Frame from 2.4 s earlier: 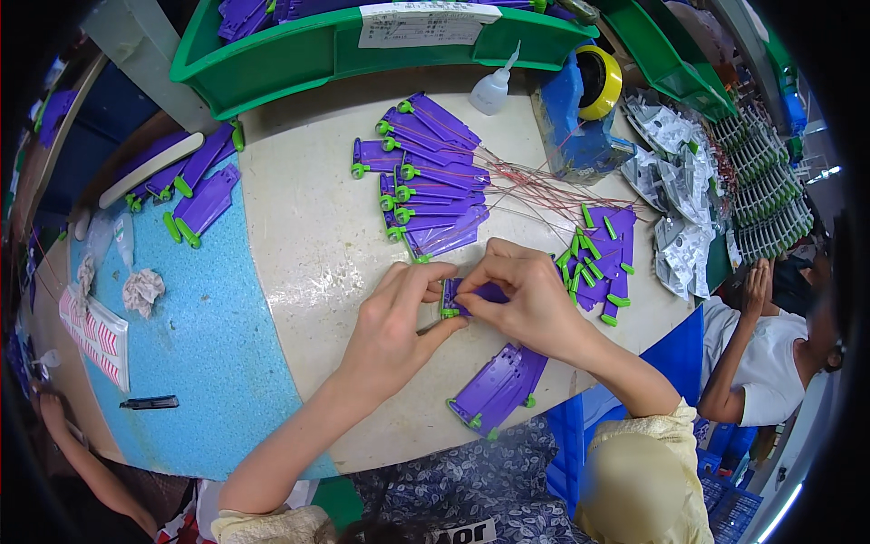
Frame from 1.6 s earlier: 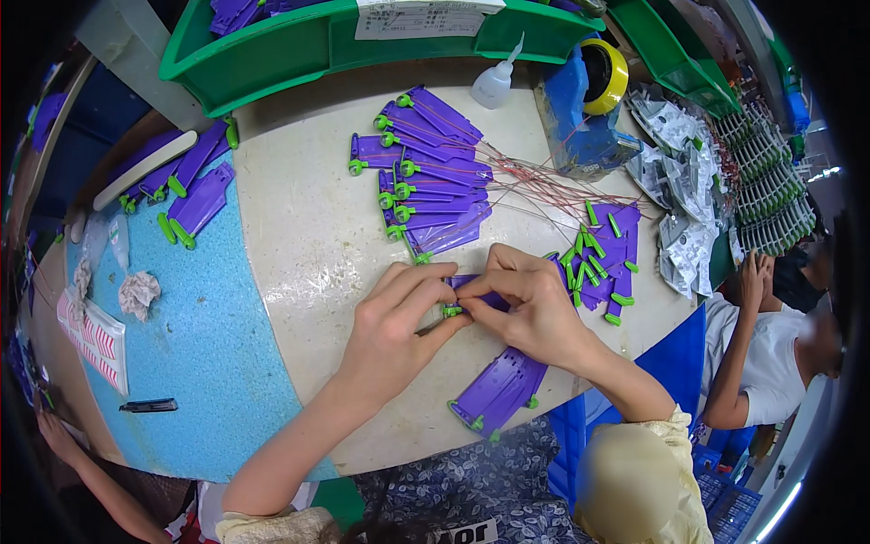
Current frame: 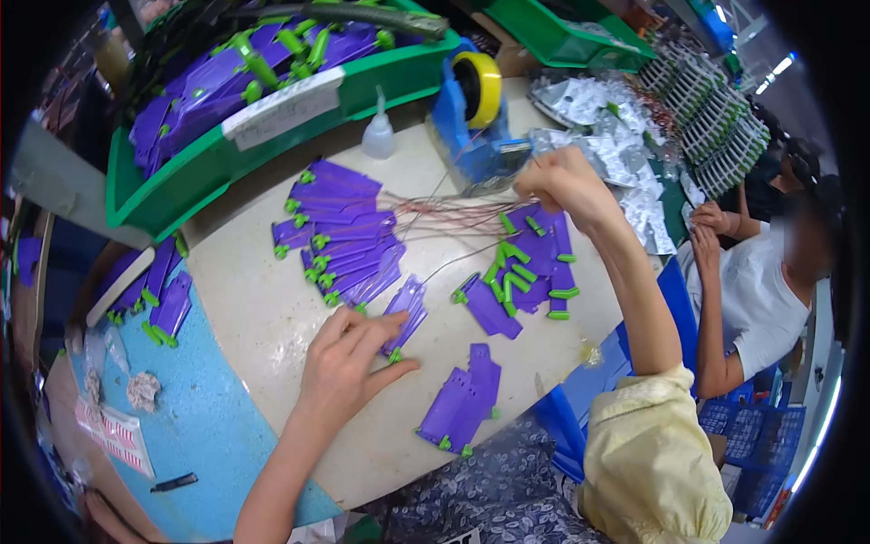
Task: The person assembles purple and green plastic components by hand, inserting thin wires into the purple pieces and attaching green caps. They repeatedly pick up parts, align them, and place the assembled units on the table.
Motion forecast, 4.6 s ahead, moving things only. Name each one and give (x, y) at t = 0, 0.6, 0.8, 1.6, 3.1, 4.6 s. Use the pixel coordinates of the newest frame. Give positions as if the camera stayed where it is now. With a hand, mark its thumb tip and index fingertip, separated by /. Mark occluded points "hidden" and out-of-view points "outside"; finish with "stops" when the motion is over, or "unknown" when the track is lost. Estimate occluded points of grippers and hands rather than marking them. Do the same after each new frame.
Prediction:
purple plate with green cap: (404, 316) (401, 316) (387, 337) (381, 294) stops
purple plate with green cap: (446, 407) (446, 407) (446, 407) (410, 332) (411, 340) (406, 393)
left hand: (409, 366)/(391, 330) (409, 361)/(392, 322) (408, 360)/(374, 307) (401, 371)/(389, 334) (411, 373)/(391, 359) (379, 386)/(392, 350)
right hand: (510, 193)/(515, 204) (415, 309)/(421, 303) (396, 344)/(410, 341) (425, 342)/(430, 333) (418, 361)/(406, 353) (416, 398)/(445, 401)

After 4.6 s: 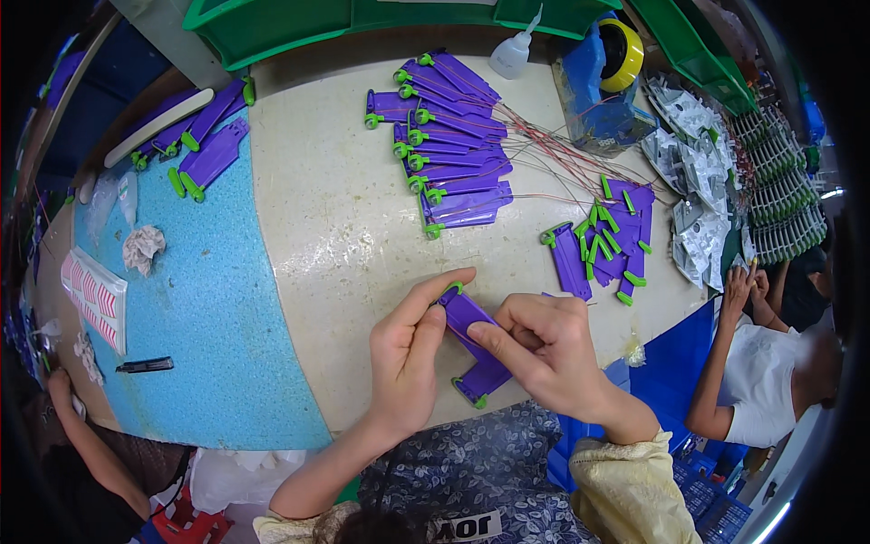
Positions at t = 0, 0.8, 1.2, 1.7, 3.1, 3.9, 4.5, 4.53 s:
purple plate with green cap: (472, 321) (485, 258) (491, 250) (504, 247) (467, 223) stops
purple plate with green cap: (484, 377) (484, 377) (484, 377) (484, 377) (498, 362) (481, 285) (481, 261) (481, 261)
left hand: (438, 306)/(460, 270) (467, 304)/(467, 264) (463, 312)/(456, 288) (470, 317)/(442, 297) (482, 403)/(501, 367) (460, 312)/(454, 252) (464, 314)/(450, 290) (464, 316)/(449, 295)
right hand: (477, 331)/(505, 345) (502, 261)/(515, 258) (507, 254)/(517, 247) (646, 107)/(642, 127) (507, 111)/(512, 110) (476, 298)/(476, 289) (501, 274)/(497, 267) (506, 267)/(504, 261)

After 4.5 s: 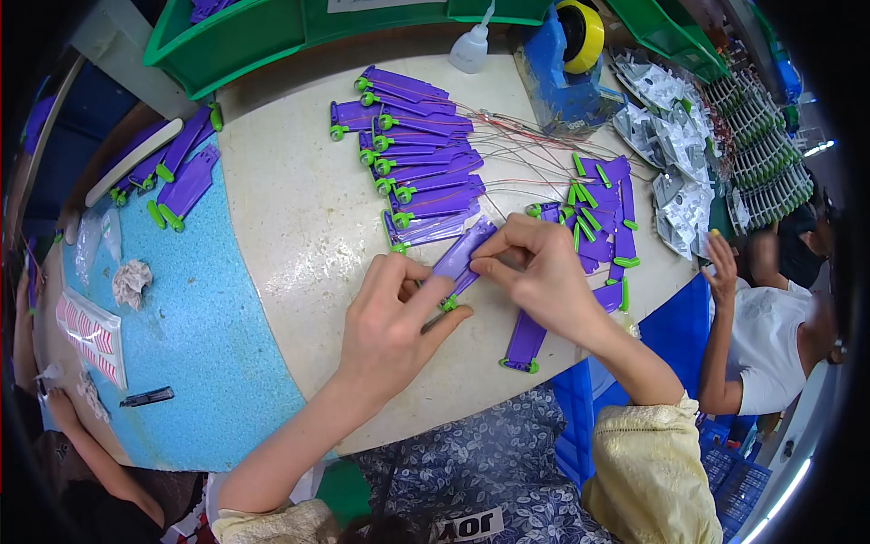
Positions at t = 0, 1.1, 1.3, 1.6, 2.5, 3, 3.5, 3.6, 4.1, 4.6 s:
purple plate with green cap: (462, 260) (462, 262) (466, 268) (462, 258) (451, 242) (451, 242) (451, 242) (451, 242) hidden hidden
purple plate with green cap: (609, 296) (609, 296) (609, 296) (609, 296) (609, 296) (625, 325) (484, 304) (453, 262) (428, 261) (428, 261)
purple plate with green cap: (525, 340) (525, 340) (525, 340) (525, 340) (525, 340) (525, 340) (525, 340) (525, 340) (460, 323) (469, 305)
left hand: (452, 316)/(433, 297) (455, 313)/(458, 247) (463, 310)/(471, 229) (452, 310)/(457, 278) (460, 340)/(454, 298) (536, 378)/(530, 322) (460, 331)/(471, 293) (445, 300)/(447, 262) (457, 335)/(455, 289) (459, 334)/(447, 286)
right hand: (488, 263)/(485, 257) (579, 172)/(581, 183) (489, 298)/(469, 283) (495, 266)/(485, 249) (578, 280)/(581, 267) (607, 329)/(616, 317) (499, 114)/(499, 113) (516, 104)/(516, 102) (468, 317)/(467, 306) (468, 319)/(467, 309)

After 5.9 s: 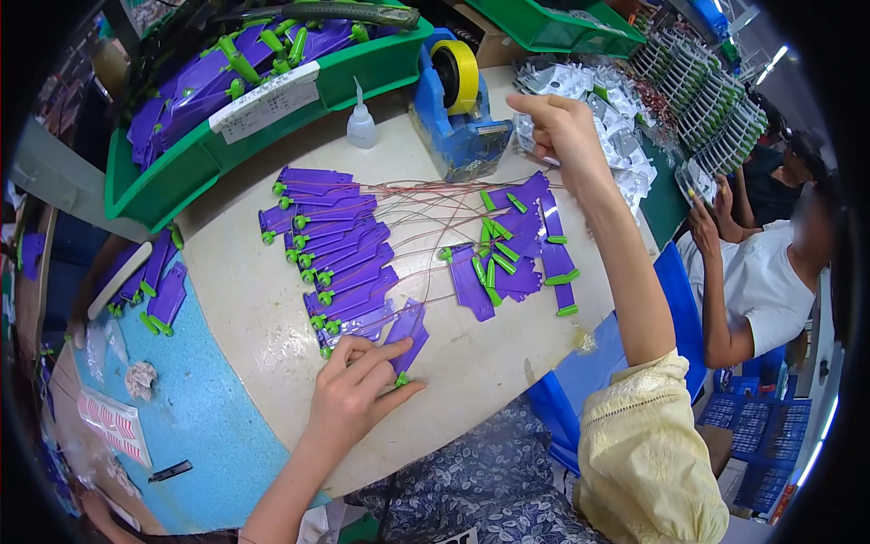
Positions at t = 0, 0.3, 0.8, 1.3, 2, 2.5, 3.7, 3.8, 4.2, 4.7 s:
purple plate with green cap: (405, 340) (404, 339) (405, 341) (380, 309) (371, 309) stops
purple plate with green cap: (466, 282) (466, 282) (466, 282) (456, 318) (405, 380) (396, 368) (402, 359) (402, 359) (402, 359) (395, 374)
purple plate with green cap: hidden hidden hidden (480, 286) (384, 350) stops
thin copper wire: hidden hidden hidden hidden hidden (421, 283) (431, 421) (423, 427) (423, 365) (492, 329)
black cable: hidden hidden hidden hidden (389, 522) (389, 522) outside outside outside outside
left hand: (414, 388)/(384, 387) (414, 387)/(384, 384) (418, 380)/(397, 320) (378, 351)/(382, 315) (400, 400)/(397, 380) (397, 394)/(379, 372) outside outside (329, 520)/(337, 511) (405, 393)/(373, 350)
right hand: (507, 104)/(510, 123) (496, 125)/(499, 140) (424, 369)/(407, 359) (476, 366)/(470, 345) (391, 168)/(394, 161) (437, 271)/(431, 269) (438, 424)/(440, 421) (429, 430)/(433, 429) (428, 365)/(430, 362) (390, 370)/(384, 364)

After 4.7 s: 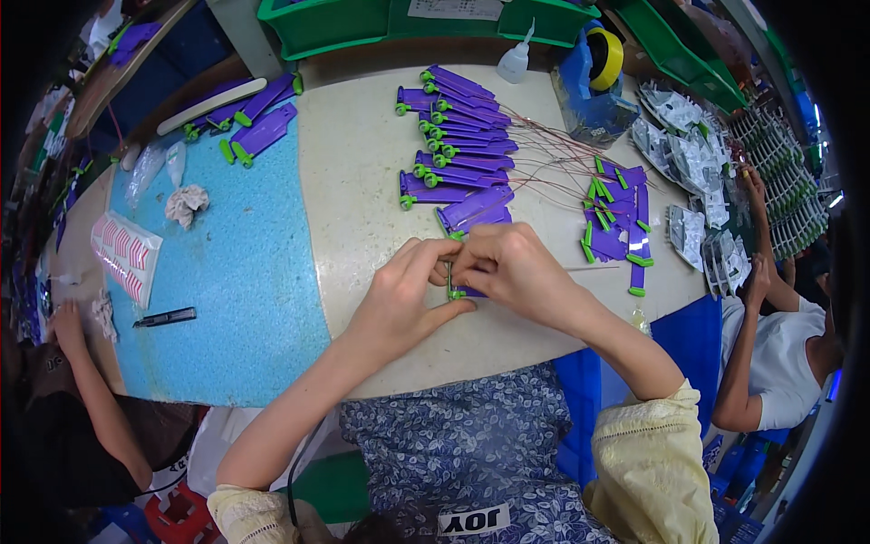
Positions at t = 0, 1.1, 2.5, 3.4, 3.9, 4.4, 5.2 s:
small white glue bottle: (514, 63) (514, 63) (514, 63) (507, 62) (556, 177) (521, 157) (553, 162)
purple plate with green cap: (470, 282) (493, 251) (475, 252) (480, 268) hidden hidden hidden
bunch of wired purple plates: (465, 139) (465, 139) (465, 139) (465, 143) (490, 234) stops
purple plate with green cap: hidden hidden hidden hidden (440, 129) (437, 126) (440, 108)
left hand: (468, 308)/(460, 249) (463, 312)/(448, 288) (472, 291)/(480, 248) (451, 107)/(455, 85) (418, 174)/(436, 141) (429, 179)/(426, 118) (436, 201)/(434, 174)
right hand: (466, 277)/(462, 269) (529, 220)/(536, 205) (534, 229)/(536, 208) (500, 73)/(513, 63) (535, 183)/(538, 183) (508, 164)/(513, 163) (547, 167)/(545, 174)

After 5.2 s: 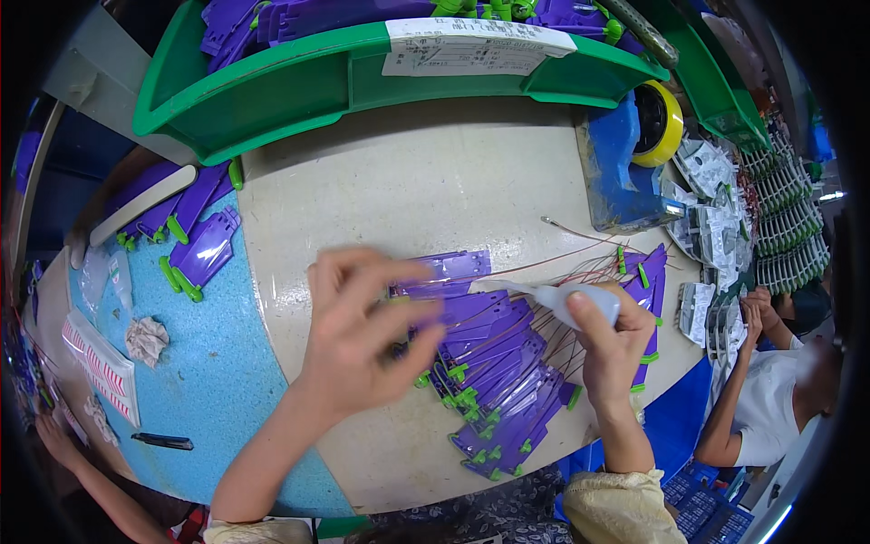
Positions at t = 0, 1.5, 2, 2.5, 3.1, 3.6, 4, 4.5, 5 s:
small white glue bottle: (578, 303) (529, 293) (526, 299) (534, 142) (529, 144) (529, 144) (529, 144) (537, 322) (551, 290)
crumpled white tissue: (147, 340) (147, 340) (147, 340) (147, 340) (515, 213) (435, 234) (245, 194) stops
purple plate with green cap: (442, 272) (404, 193) stops
purple plate with green cap: hidden (414, 290) (412, 272) (413, 273) (413, 273) (412, 269) (395, 219) stops
purple plate with green cap: hidden hidden (469, 295) (469, 295) (469, 295) (469, 295) (471, 296) (421, 276) (417, 277)
left hand: (431, 341)/(429, 313) (398, 316)/(391, 285) (389, 301)/(380, 267) (265, 299)/(243, 261) (373, 302)/(356, 271) (389, 295)/(371, 273) (448, 337)/(439, 320) (398, 302)/(380, 256) (399, 304)/(381, 254)
right hand: (568, 299)/(562, 298) (507, 288)/(511, 281) (509, 297)/(514, 291) (526, 157)/(538, 123) (487, 263)/(480, 217) (442, 250)/(417, 232) (539, 175)/(570, 140) (516, 328)/(519, 306) (530, 288)/(534, 282)

